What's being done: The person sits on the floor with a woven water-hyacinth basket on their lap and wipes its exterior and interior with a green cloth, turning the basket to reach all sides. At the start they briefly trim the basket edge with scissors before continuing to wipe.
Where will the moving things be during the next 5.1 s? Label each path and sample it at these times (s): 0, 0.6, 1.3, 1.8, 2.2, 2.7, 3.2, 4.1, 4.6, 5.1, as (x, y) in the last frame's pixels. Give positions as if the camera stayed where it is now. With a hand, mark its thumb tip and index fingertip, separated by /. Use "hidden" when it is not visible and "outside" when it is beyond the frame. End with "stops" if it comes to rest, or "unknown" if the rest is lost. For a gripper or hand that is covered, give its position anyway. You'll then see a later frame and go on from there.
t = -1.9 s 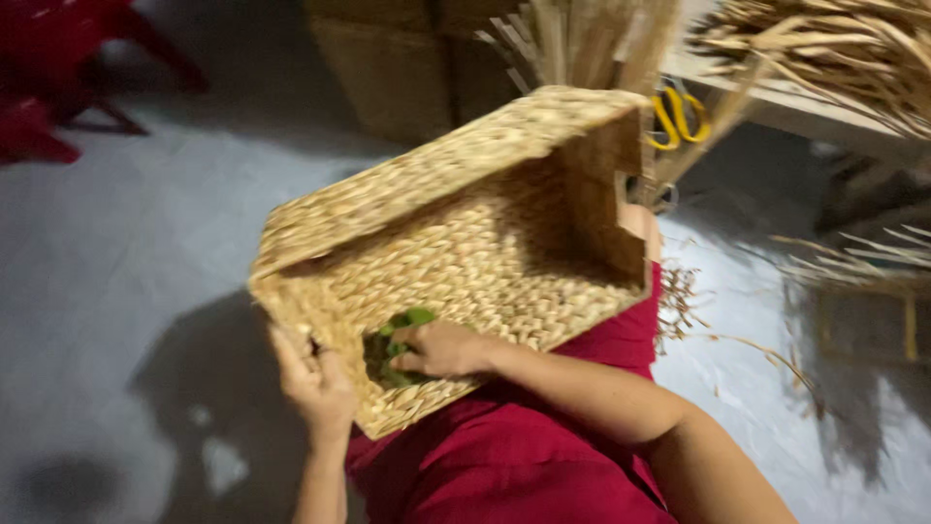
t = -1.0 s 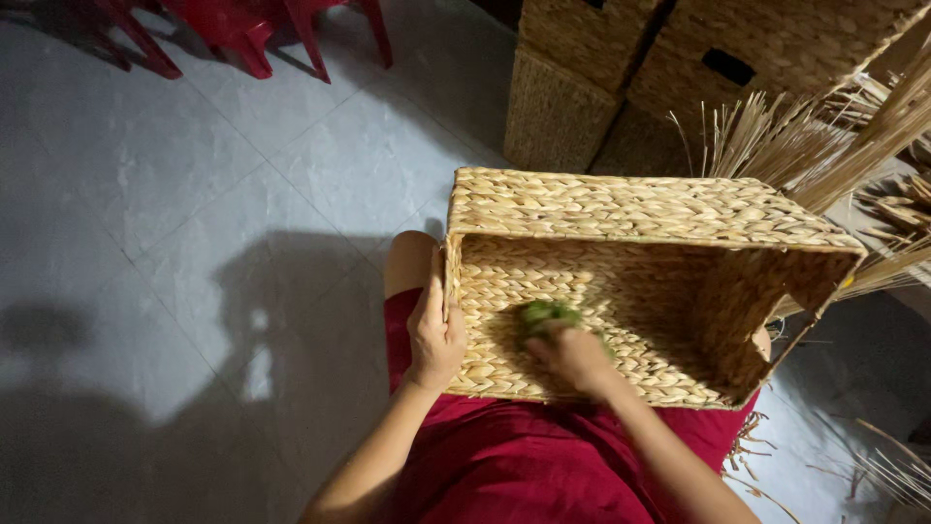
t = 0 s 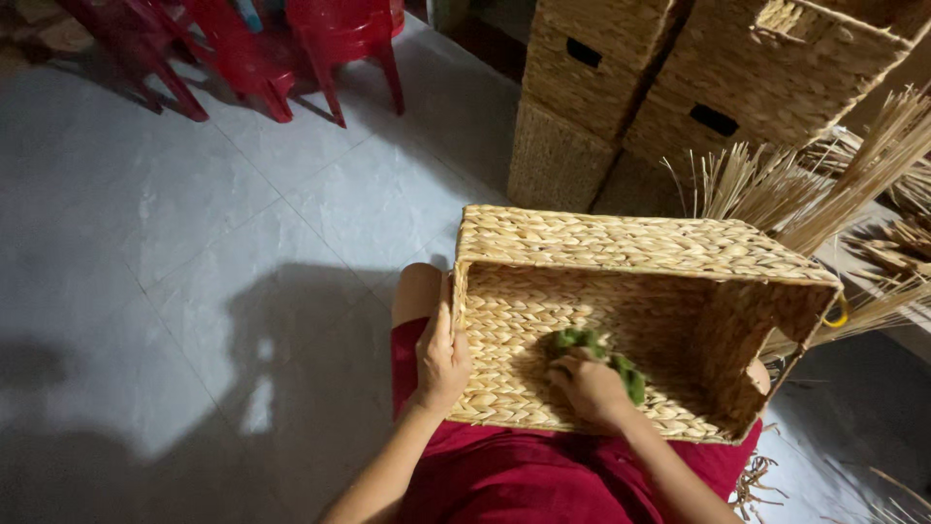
green cloth: (594, 361) (561, 353) (514, 379) (611, 364) (584, 363) (557, 350) (613, 360) (628, 354) (526, 376) (607, 369)
right hand: (552, 375)/(554, 364) (588, 374)/(593, 360) (486, 404)/(479, 391) (634, 399)/(640, 379) (538, 375)/(544, 364) (574, 373)/(582, 358) (577, 364)/(586, 362) (643, 379)/(644, 370) (498, 403)/(489, 393) (636, 413)/(630, 399)

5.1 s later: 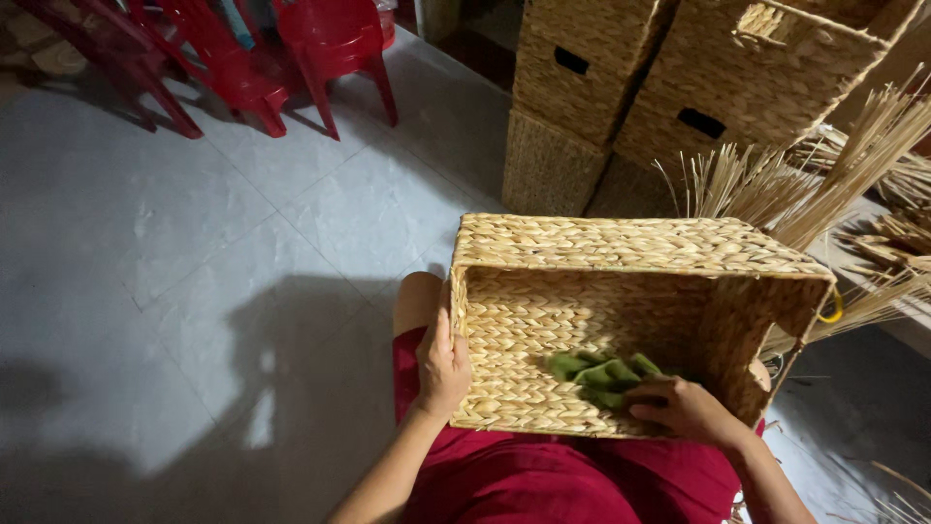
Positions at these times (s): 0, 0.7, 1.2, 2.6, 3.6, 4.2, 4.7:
green cloth: (604, 374) (517, 397) (608, 396) (551, 360) (585, 363) (607, 390) (541, 387)
right hand: (635, 418)/(628, 404) (533, 453)/(513, 432) (616, 446)/(598, 424) (503, 372)/(496, 365) (544, 372)/(539, 370) (638, 429)/(617, 405) (526, 431)/(511, 414)

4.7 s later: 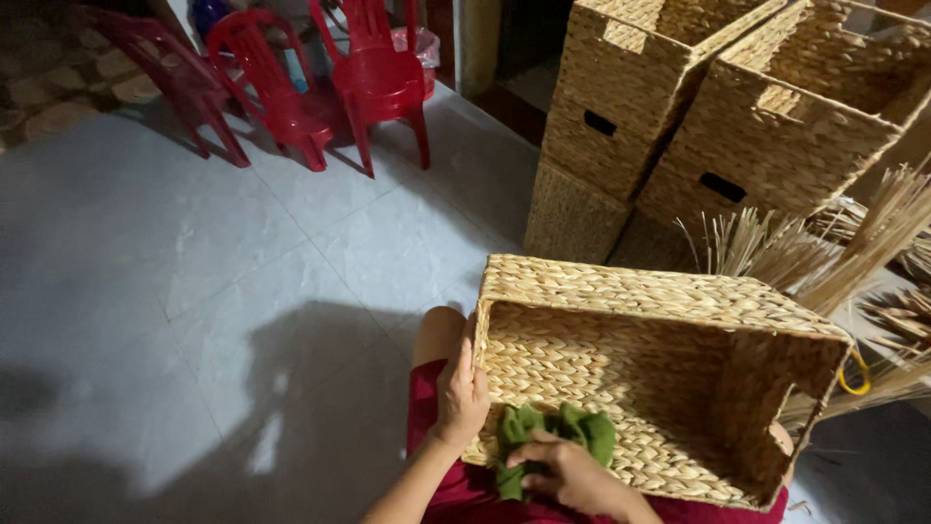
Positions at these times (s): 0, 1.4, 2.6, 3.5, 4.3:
woven water-hyacinth basket: (650, 378) (619, 382) (632, 380) (585, 354) (468, 277)
green cloth: (550, 440) (558, 441) (604, 432) (803, 484) (768, 438)
left hand: (474, 364)/(468, 330) (452, 385)/(439, 358) (472, 371)/(452, 334) (450, 371)/(448, 357) (416, 316)/(416, 279)
right hand: (531, 485)/(517, 465) (552, 471)/(548, 450) (613, 467)/(618, 445) (903, 515)/(867, 475) (820, 425)/(794, 407)

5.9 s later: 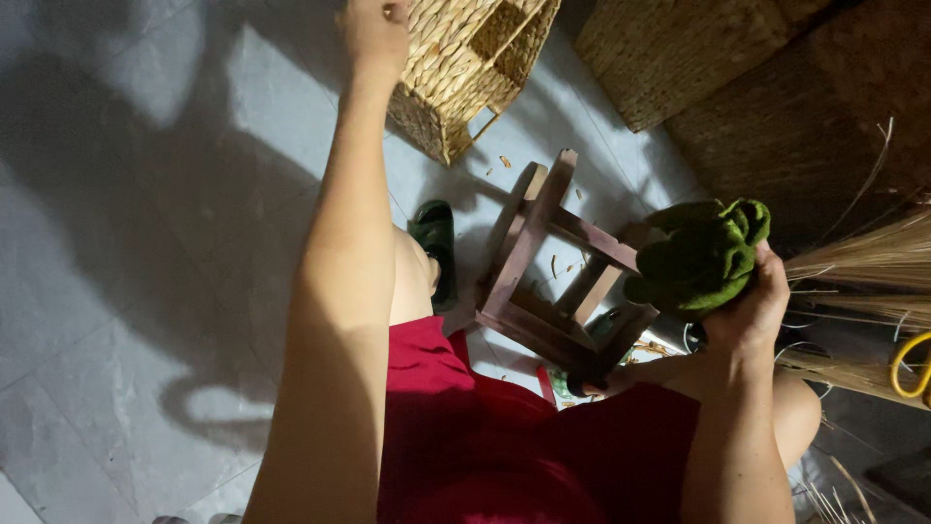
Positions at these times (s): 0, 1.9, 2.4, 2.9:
woven water-hyacinth basket: (458, 58) hidden (432, 79) (397, 34)
green cloth: (701, 256) (703, 265) (688, 264) (657, 257)
right hand: (763, 241)/(740, 216) (771, 261)/(738, 222) (754, 252)/(722, 225) (711, 245)/(684, 226)

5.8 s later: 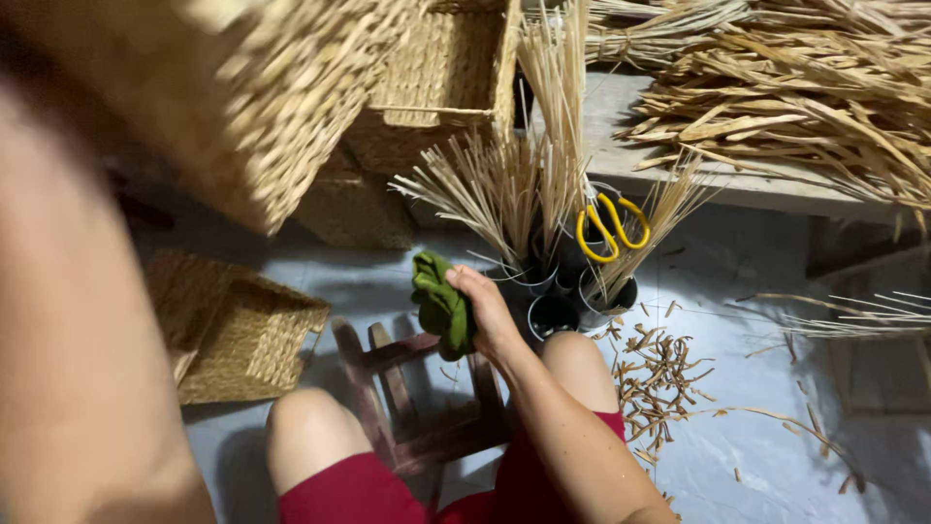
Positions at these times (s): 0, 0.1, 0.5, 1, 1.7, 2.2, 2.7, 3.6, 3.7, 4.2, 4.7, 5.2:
green cloth: (441, 303) (445, 294) (489, 251) (535, 227) (603, 191) (411, 332) (548, 264) (445, 371) (502, 333) (548, 265) (450, 299) (591, 226)
woven water-hyacinth basket: hidden hidden (197, 338) (480, 280) (475, 304) (493, 293) (496, 306) (504, 326) (507, 324) (502, 298) (496, 293) (500, 290)
right hand: (451, 275)/(445, 282) (454, 265)/(447, 271) (510, 221)/(495, 220) (588, 207)/(575, 208) (615, 177)/(605, 180) (397, 385)/(367, 359) (535, 304)/(516, 274) (457, 439)/(419, 415) (514, 395)/(481, 369) (519, 301)/(506, 265) (451, 349)/(421, 319) (563, 265)/(549, 227)

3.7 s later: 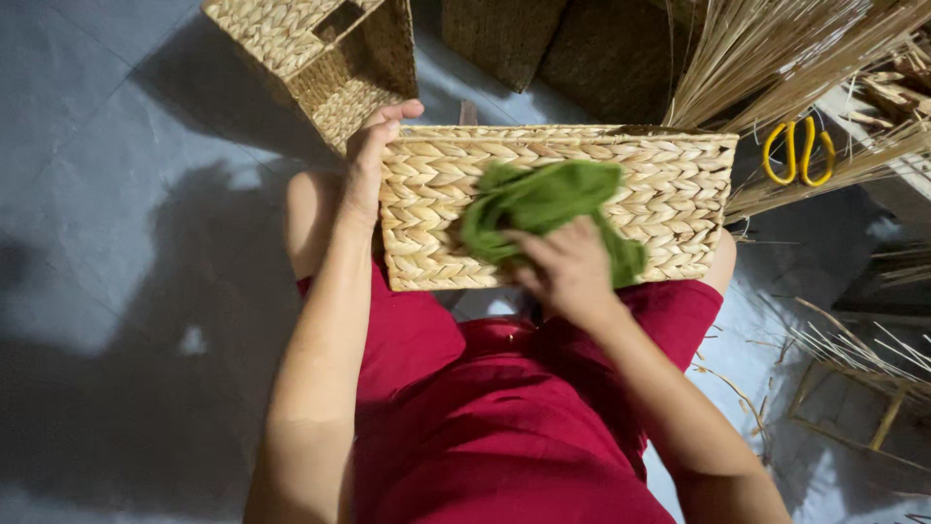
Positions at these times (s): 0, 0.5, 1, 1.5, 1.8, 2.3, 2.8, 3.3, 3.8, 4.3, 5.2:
green cloth: (550, 213) (618, 178) (509, 160) (675, 166) (533, 184) (529, 208) (641, 216) (462, 239) (666, 191) (452, 177) (452, 175)
woven water-hyacinth basket: (556, 208) (559, 185) (553, 179) (557, 178) (564, 177) (572, 181) (567, 191) (546, 202) (542, 203) (521, 199) (501, 197)
left hand: (389, 129)/(413, 113) (411, 103)/(430, 84) (403, 91)/(424, 76) (416, 94)/(435, 79) (417, 86)/(435, 69) (423, 89)/(442, 74) (417, 110)/(435, 87) (383, 122)/(405, 100) (389, 121)/(410, 98) (363, 118)/(385, 96) (351, 116)/(373, 94)
right hand: (525, 272)/(514, 233) (568, 198)/(580, 157) (481, 207)/(472, 164) (622, 189)/(636, 146) (494, 229)/(484, 194) (512, 255)/(497, 224) (591, 251)/(597, 216) (449, 302)/(412, 262) (621, 225)/(639, 182) (421, 239)/(409, 188) (417, 230)/(410, 190)

